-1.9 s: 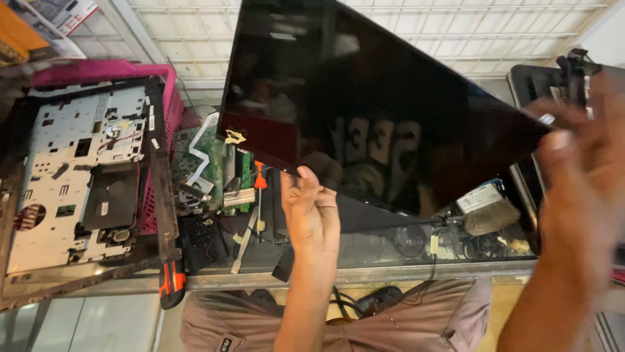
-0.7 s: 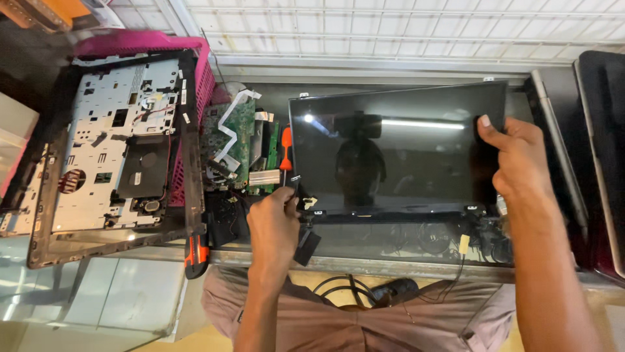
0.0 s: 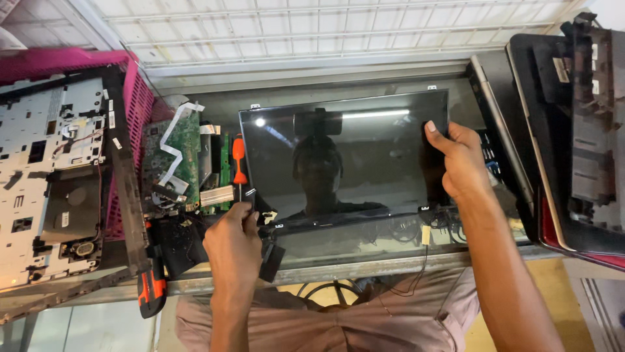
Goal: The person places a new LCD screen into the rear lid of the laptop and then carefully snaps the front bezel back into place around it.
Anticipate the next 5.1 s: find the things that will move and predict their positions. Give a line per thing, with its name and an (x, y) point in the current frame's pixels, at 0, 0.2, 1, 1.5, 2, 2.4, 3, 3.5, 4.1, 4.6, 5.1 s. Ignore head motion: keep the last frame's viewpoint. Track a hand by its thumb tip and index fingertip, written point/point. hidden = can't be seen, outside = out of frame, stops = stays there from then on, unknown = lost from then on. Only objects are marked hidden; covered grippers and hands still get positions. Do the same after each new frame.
glossy black LCD screen panel: (347, 158) (345, 158) (342, 160) (342, 169) stops
black display cable with flat black tab: (271, 260) (272, 261) (275, 259) (275, 260) (272, 260) (270, 259) (270, 259) (267, 253) (262, 249) hidden hidden
left hand: (251, 217)/(252, 211) (252, 215)/(251, 210) (255, 219)/(253, 206) (256, 222)/(271, 201) (250, 221)/(256, 213) (265, 226)/(267, 221) (265, 231)/(270, 223) (273, 238)/(277, 234) (273, 235)/(273, 210) (273, 237)/(278, 221) (273, 236)/(280, 206)
right hand: (426, 125)/(426, 131) (427, 121)/(444, 123) (420, 134)/(415, 123) (418, 141)/(425, 129) (413, 141)/(416, 128) (412, 142)/(414, 132) (314, 245)/(303, 217) (303, 215)/(300, 213) (299, 228)/(300, 214) (315, 225)/(306, 212) (311, 221)/(309, 218)

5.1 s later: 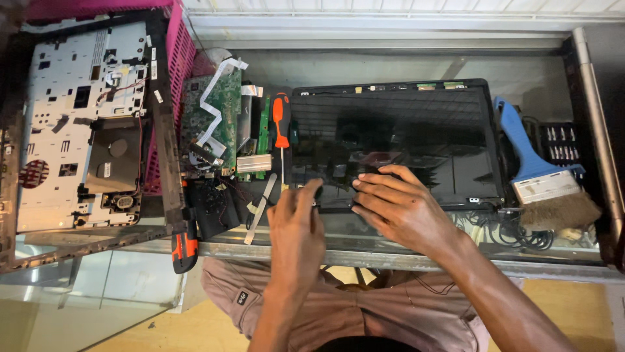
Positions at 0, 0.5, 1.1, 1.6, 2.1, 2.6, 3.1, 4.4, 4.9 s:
left hand: (309, 214)/(321, 183) (325, 213)/(334, 197) (315, 224)/(340, 198) (361, 182)/(355, 154) (379, 122)/(385, 91) (397, 92)/(386, 86) (401, 85)/(394, 92) (404, 79)/(391, 90) (400, 89)/(403, 81)
right hand: (353, 204)/(352, 200) (389, 216)/(379, 187) (397, 208)/(393, 195) (426, 236)/(426, 219) (423, 234)/(423, 216) (429, 234)/(427, 215) (434, 236)/(434, 218) stops

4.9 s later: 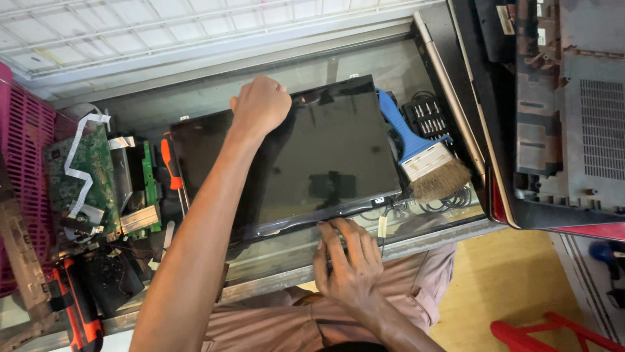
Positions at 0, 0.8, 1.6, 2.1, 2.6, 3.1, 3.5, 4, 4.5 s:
glossy black LCD screen panel: (286, 159) (287, 161) (292, 158) (297, 161) (292, 165) (289, 165) (279, 171) stops
left hand: (272, 103)/(266, 97) (282, 90)/(270, 100) (269, 108)/(275, 98) (281, 104)/(277, 100) (299, 107)/(293, 101) (284, 133)/(288, 115) (186, 201)/(182, 216) (202, 220)/(187, 221) (173, 224)/(169, 220)
right hand: (323, 241)/(321, 227) (325, 241)/(321, 222) (330, 240)/(322, 222) (328, 238)/(324, 217) (386, 153)/(386, 137) (359, 147)/(374, 128) (323, 185)/(335, 146) (258, 245)/(243, 204) (258, 245)/(243, 204)

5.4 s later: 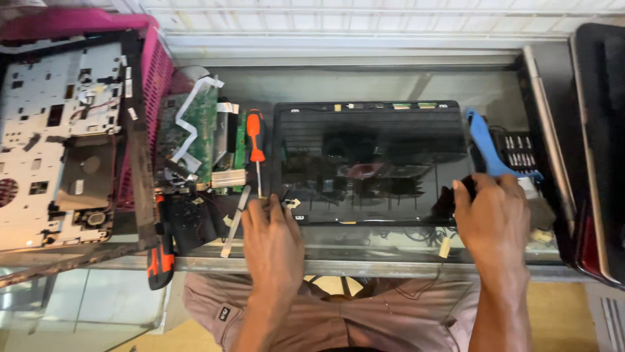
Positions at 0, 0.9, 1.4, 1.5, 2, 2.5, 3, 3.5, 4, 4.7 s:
left hand: (287, 211)/(271, 195) (287, 211)/(274, 191) (286, 209)/(272, 190) (287, 209)/(272, 190) (289, 209)/(273, 190) (292, 211)/(289, 193) (353, 224)/(343, 194) (350, 219)/(340, 200) (364, 241)/(370, 220) (405, 283)/(395, 237)
right hand: (458, 185)/(474, 180) (468, 176)/(479, 179) (463, 175)/(476, 176) (463, 175)/(475, 177) (462, 179)/(466, 181) (497, 191)/(482, 173) (425, 222)/(433, 159) (456, 235)/(467, 192) (457, 226)/(459, 205) (444, 222)/(447, 202)

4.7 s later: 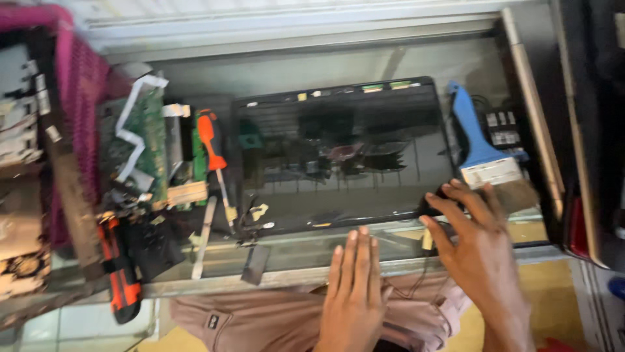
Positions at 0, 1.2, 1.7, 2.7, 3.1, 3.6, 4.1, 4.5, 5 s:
left hand: (391, 283)/(376, 240) (221, 253)/(225, 230) (235, 246)/(239, 224) (245, 269)/(247, 253) (259, 263)/(261, 248) (227, 269)/(227, 261) (242, 250)/(232, 252) (224, 269)/(207, 256) (226, 270)/(221, 252)
right hand: (427, 218)/(429, 197) (296, 241)/(265, 228) (322, 244)/(264, 234) (315, 236)/(261, 230) (319, 236)/(259, 234) (302, 240)/(261, 234) (304, 243)/(261, 234) (314, 238)/(260, 230) (325, 242)/(258, 233)

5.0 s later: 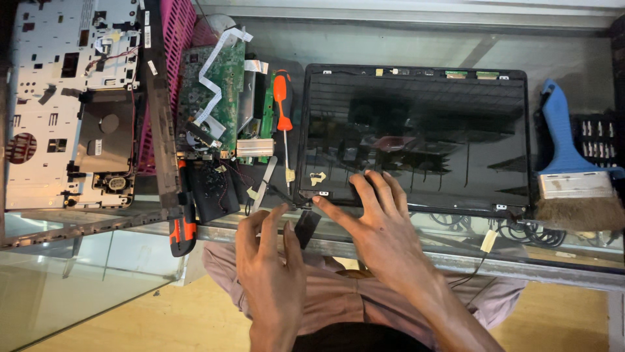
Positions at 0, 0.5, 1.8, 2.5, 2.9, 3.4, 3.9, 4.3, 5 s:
black display cable with flat black tab: (306, 227) (308, 224) (289, 228) stops
blue-handled paintbrush: (570, 168) (570, 168) (576, 160) (613, 156) (568, 185) (519, 210) (531, 203) (530, 216) (542, 206)
left hand: (285, 224)/(284, 206) (299, 232)/(294, 225) (473, 254)/(470, 198) (479, 277)/(473, 197) (469, 278)/(471, 198) (467, 277)/(469, 199) (462, 283)/(467, 199) (452, 277)/(439, 202) (435, 274)/(405, 203)
right hand: (380, 219)/(318, 196) (349, 212)/(332, 184) (589, 176)/(584, 156) (604, 157)/(614, 165) (531, 182)/(515, 162) (513, 181)/(532, 226) (506, 175)/(524, 179) (514, 186)/(537, 209) (517, 182)/(518, 173)

